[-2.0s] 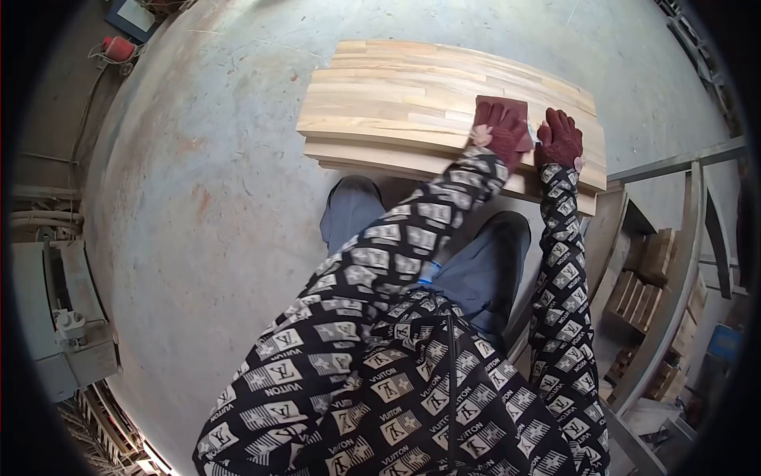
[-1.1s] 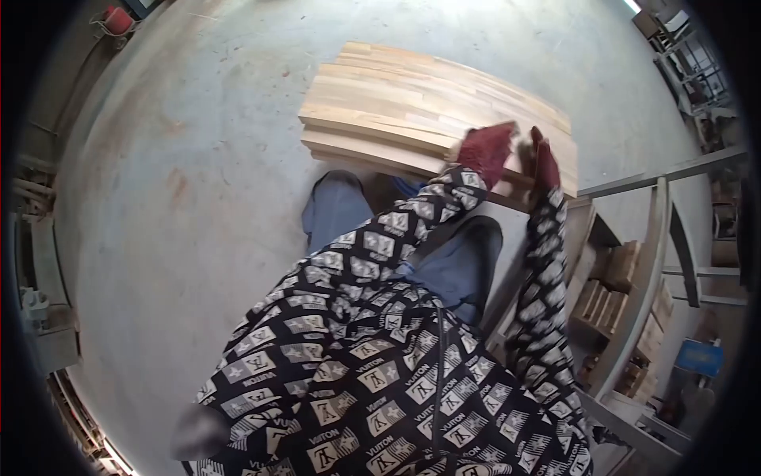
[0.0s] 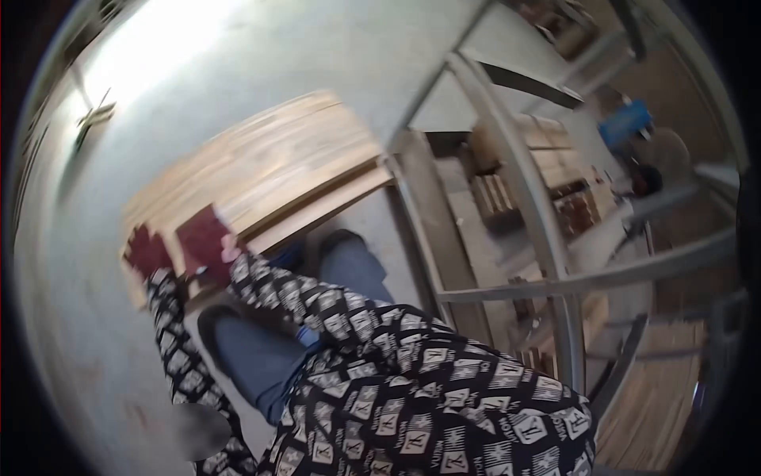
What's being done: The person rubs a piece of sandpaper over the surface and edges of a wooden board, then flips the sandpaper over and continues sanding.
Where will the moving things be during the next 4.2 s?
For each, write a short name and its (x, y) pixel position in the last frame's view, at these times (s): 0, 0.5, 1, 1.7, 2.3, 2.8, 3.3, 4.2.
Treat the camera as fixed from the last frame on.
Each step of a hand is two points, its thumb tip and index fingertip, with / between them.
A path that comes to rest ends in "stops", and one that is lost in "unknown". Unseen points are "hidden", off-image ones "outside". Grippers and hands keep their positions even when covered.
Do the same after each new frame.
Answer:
reddish-brown folded sandpaper: (202, 237) (217, 233) (260, 194) (321, 164) (298, 179) (214, 234) (291, 171) (188, 206)
right hand: (196, 266)/(190, 246) (216, 250)/(208, 234) (249, 210)/(244, 192) (299, 184)/(305, 162) (282, 209)/(281, 183) (215, 249)/(205, 238) (275, 198)/(283, 185) (183, 215)/(179, 195)

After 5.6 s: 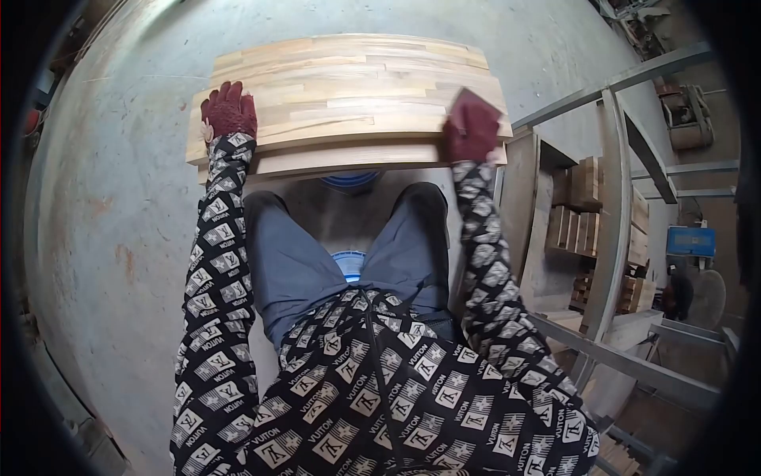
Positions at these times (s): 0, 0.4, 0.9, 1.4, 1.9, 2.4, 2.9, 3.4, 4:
reddish-brown folded sandpaper: (473, 117) (365, 120) (388, 114) (493, 118) (343, 128) (415, 114) (484, 119) (321, 116) (334, 96)
right hand: (445, 122)/(461, 107) (361, 143)/(358, 116) (372, 134)/(382, 114) (464, 126)/(477, 109) (329, 157)/(332, 124) (389, 135)/(405, 117) (459, 124)/(472, 107) (319, 144)/(317, 122) (319, 112)/(326, 92)

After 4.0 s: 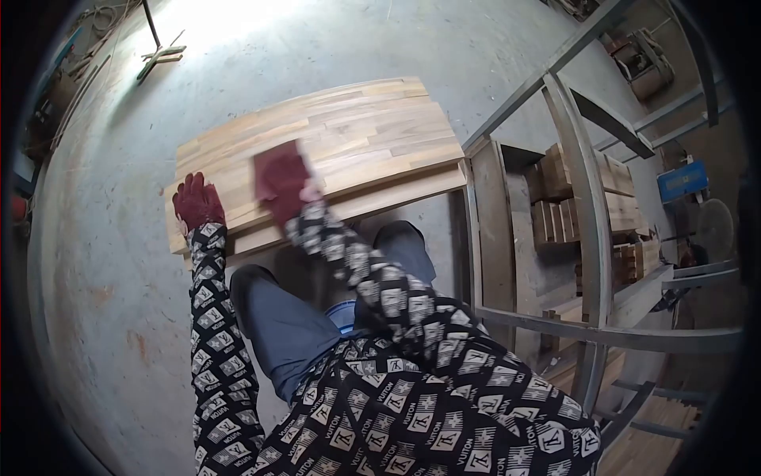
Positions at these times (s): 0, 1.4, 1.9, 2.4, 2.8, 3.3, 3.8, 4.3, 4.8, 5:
reddish-brown folded sandpaper: (279, 170) (413, 115) (361, 152) (271, 204) (435, 142) (278, 196) (360, 162) (407, 147) (275, 196) (388, 147)
right hand: (270, 188)/(272, 168) (394, 125)/(403, 110) (353, 173)/(347, 151) (265, 229)/(265, 197) (411, 151)/(415, 136) (283, 220)/(271, 191) (338, 173)/(350, 157) (392, 158)/(393, 141) (280, 220)/(267, 193) (380, 165)/(378, 149)

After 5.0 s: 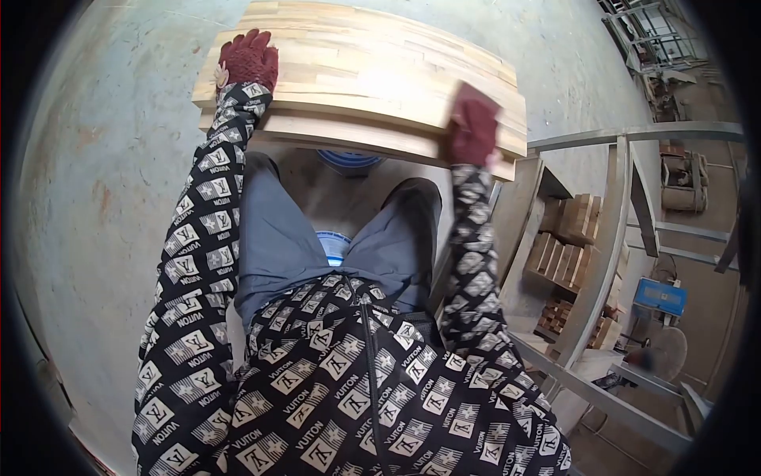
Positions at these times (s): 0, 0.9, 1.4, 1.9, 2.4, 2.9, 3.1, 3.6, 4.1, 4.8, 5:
reddish-brown folded sandpaper: (474, 111) (514, 112) (339, 57) (473, 76) (490, 114) (356, 97) (458, 108) (360, 98) (522, 131) (390, 95) (449, 81)
right hand: (458, 122)/(464, 106) (496, 112)/(500, 100) (330, 75)/(332, 55) (445, 80)/(458, 66) (477, 124)/(478, 105) (341, 126)/(346, 89) (445, 126)/(447, 103) (350, 123)/(354, 88) (503, 134)/(508, 120) (389, 119)/(386, 88) (454, 87)/(457, 80)

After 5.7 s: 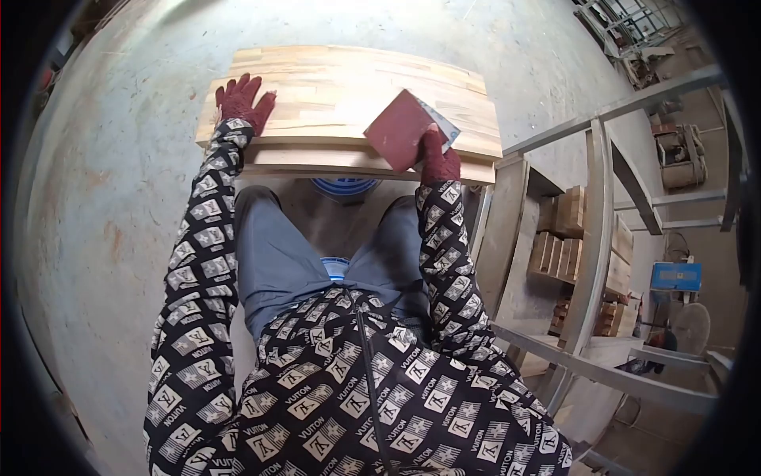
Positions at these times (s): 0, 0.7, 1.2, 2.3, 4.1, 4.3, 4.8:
reddish-brown folded sandpaper: (407, 130) (374, 167) (377, 175) (476, 112) (352, 122) (311, 122) (442, 119)
left hand: (269, 97)/(256, 78) (352, 148)/(358, 145) (351, 166)/(357, 158) (279, 78)/(271, 64) (250, 88)/(243, 74) stops
right hand: (428, 124)/(425, 131) (402, 163)/(394, 151) (402, 170)/(394, 167) (469, 125)/(471, 106) (340, 147)/(338, 133) (305, 146)/(306, 122) (419, 123)/(424, 115)

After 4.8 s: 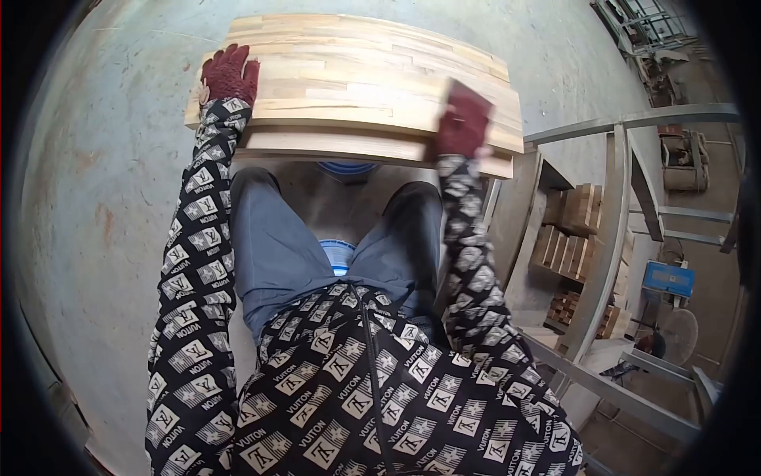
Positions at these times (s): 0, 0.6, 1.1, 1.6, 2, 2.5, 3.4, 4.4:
reddish-brown folded sandpaper: (467, 108) (514, 104) (340, 60) (439, 70) (449, 108) (313, 111) (371, 87) (304, 96)
left hand: (251, 62)/(244, 46) (251, 62)/(243, 46) (251, 64)/(244, 47) (249, 62)/(243, 46) (250, 63)/(244, 48) (249, 63)/(244, 48) (307, 99)/(302, 50) (319, 117)/(325, 93)
right hand: (442, 110)/(448, 102) (487, 100)/(490, 87) (338, 75)/(334, 58) (419, 80)/(420, 64) (436, 121)/(438, 100) (313, 138)/(314, 112) (345, 106)/(351, 84) (443, 87)/(453, 73)

